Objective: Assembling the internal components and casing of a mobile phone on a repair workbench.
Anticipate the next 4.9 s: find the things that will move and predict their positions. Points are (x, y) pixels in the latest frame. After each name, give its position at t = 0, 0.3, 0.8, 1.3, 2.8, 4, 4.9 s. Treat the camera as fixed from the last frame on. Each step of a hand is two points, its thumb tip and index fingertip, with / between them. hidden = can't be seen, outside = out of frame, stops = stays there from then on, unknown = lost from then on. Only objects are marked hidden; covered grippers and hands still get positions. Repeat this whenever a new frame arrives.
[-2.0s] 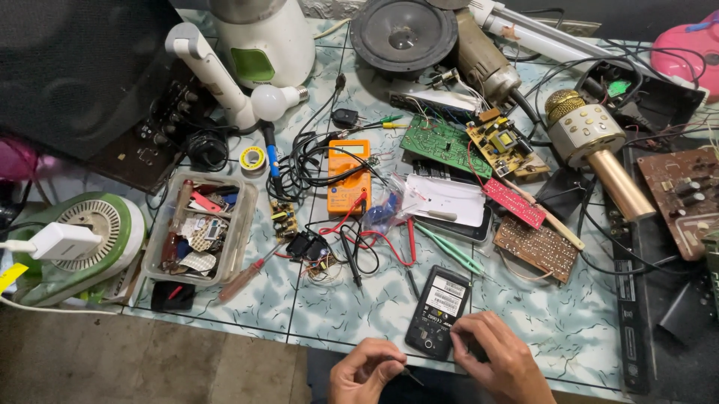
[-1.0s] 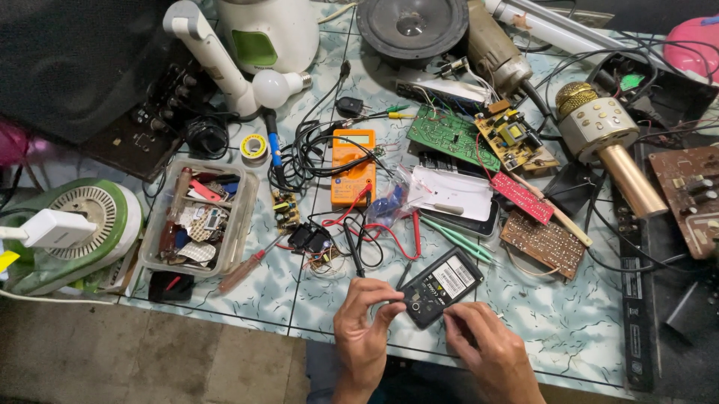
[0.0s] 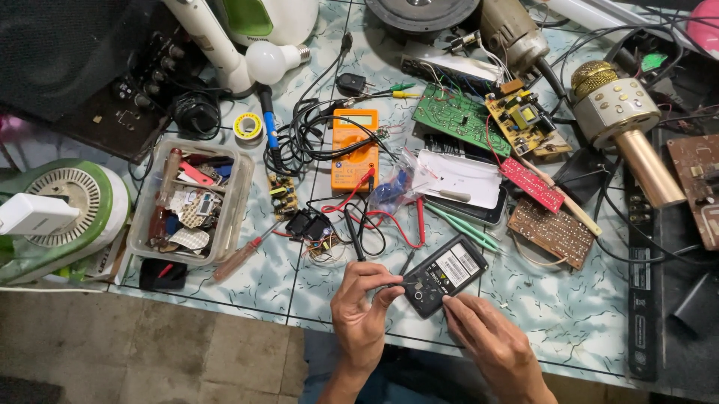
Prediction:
left hand: (400, 284)/(399, 280) (400, 284)/(399, 279) (400, 284)/(399, 279) (401, 283)/(401, 279) (401, 282)/(402, 278) (446, 299)/(447, 291) (449, 301)/(449, 289)
right hand: (447, 314)/(448, 300) (448, 313)/(448, 300) (451, 313)/(448, 296) (448, 311)/(449, 299) (448, 309)/(450, 298) (464, 300)/(461, 291) (460, 302)/(458, 291)

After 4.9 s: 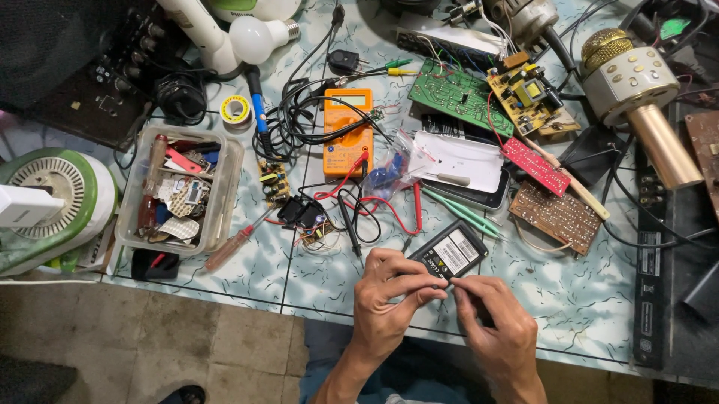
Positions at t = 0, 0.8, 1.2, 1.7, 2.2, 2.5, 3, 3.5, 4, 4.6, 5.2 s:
left hand: (444, 292)/(443, 280) (444, 293)/(446, 279) (446, 292)/(448, 281) (442, 290)/(446, 281) (436, 288)/(437, 276) (435, 287)/(435, 277) (432, 282)/(433, 277) (433, 280)/(433, 275) (423, 277)/(425, 271) (421, 271)/(423, 267) (413, 274)/(415, 267)
right hand: (456, 292)/(454, 281) (456, 293)/(454, 282) (454, 293)/(454, 285) (454, 298)/(454, 292) (444, 299)/(449, 291) (444, 299)/(449, 294) (463, 300)/(467, 298) (475, 294)/(469, 282) (461, 294)/(460, 289) (454, 290)/(456, 285) (447, 295)/(444, 282)

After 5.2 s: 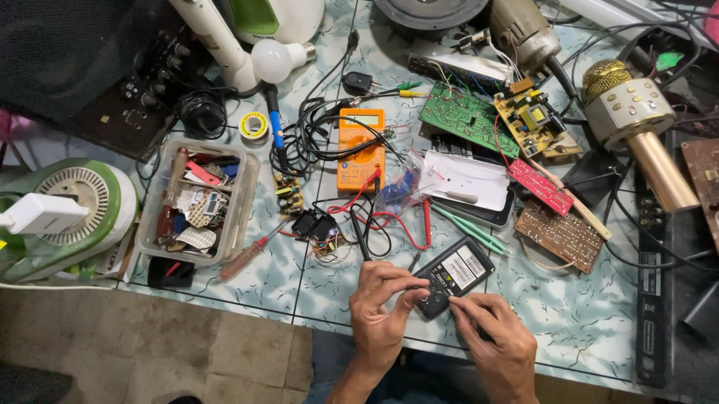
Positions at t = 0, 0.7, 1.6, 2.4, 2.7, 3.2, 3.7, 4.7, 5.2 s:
left hand: (425, 287)/(427, 281) (426, 289)/(429, 281) (424, 289)/(427, 281) (423, 290)/(426, 282) (423, 290)/(426, 282) (424, 289)/(426, 283) (424, 289)/(425, 283) (433, 296)/(435, 289) (452, 307)/(454, 295)

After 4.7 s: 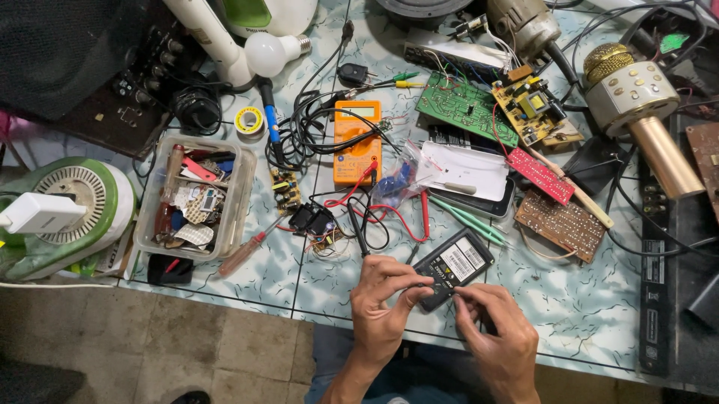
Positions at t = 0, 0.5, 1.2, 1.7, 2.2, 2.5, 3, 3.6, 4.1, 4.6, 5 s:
left hand: (430, 287)/(432, 280) (449, 298)/(451, 286) (451, 296)/(452, 285) (451, 296)/(452, 284) (452, 297)/(452, 284) (451, 296)/(453, 284) (450, 297)/(453, 283) (457, 304)/(464, 290) (461, 304)/(464, 292) stops

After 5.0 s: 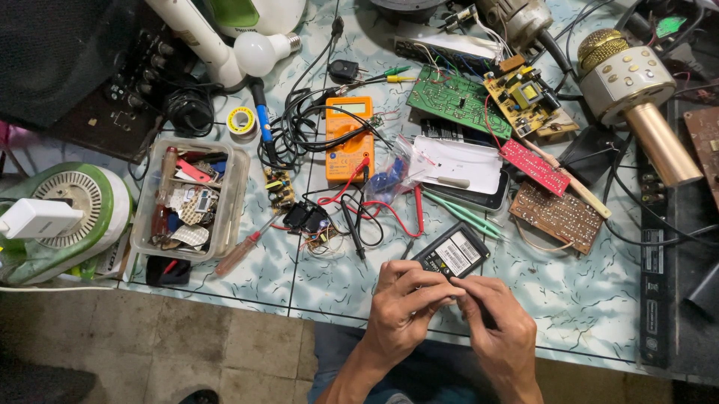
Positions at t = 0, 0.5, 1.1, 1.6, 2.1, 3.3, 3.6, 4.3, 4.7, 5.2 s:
left hand: (450, 296)/(460, 287) (449, 295)/(460, 284) (437, 285)/(457, 288) (452, 296)/(451, 286) (446, 294)/(453, 284) (449, 292)/(454, 282) (446, 288)/(456, 288) (439, 286)/(451, 282) (443, 291)/(448, 278) (444, 293)/(447, 278)

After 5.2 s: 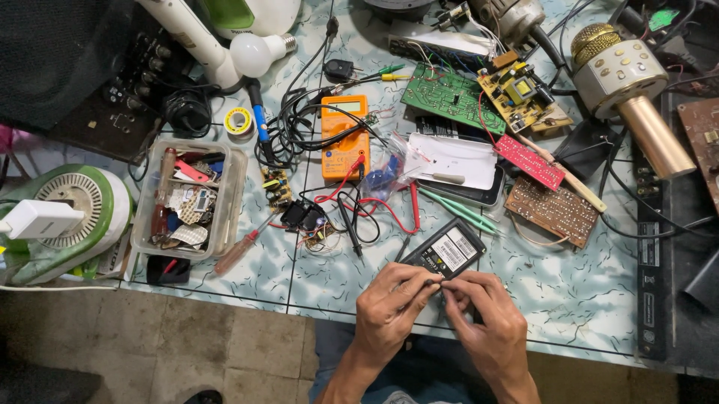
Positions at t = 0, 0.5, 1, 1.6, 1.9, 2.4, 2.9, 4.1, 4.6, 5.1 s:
left hand: (437, 288)/(440, 272) (435, 295)/(445, 283) (431, 296)/(443, 284) (432, 295)/(444, 283) (433, 294)/(445, 282) (437, 300)/(451, 289) (452, 308)/(457, 286) (444, 300)/(454, 279) (440, 288)/(447, 285) (429, 294)/(455, 287)

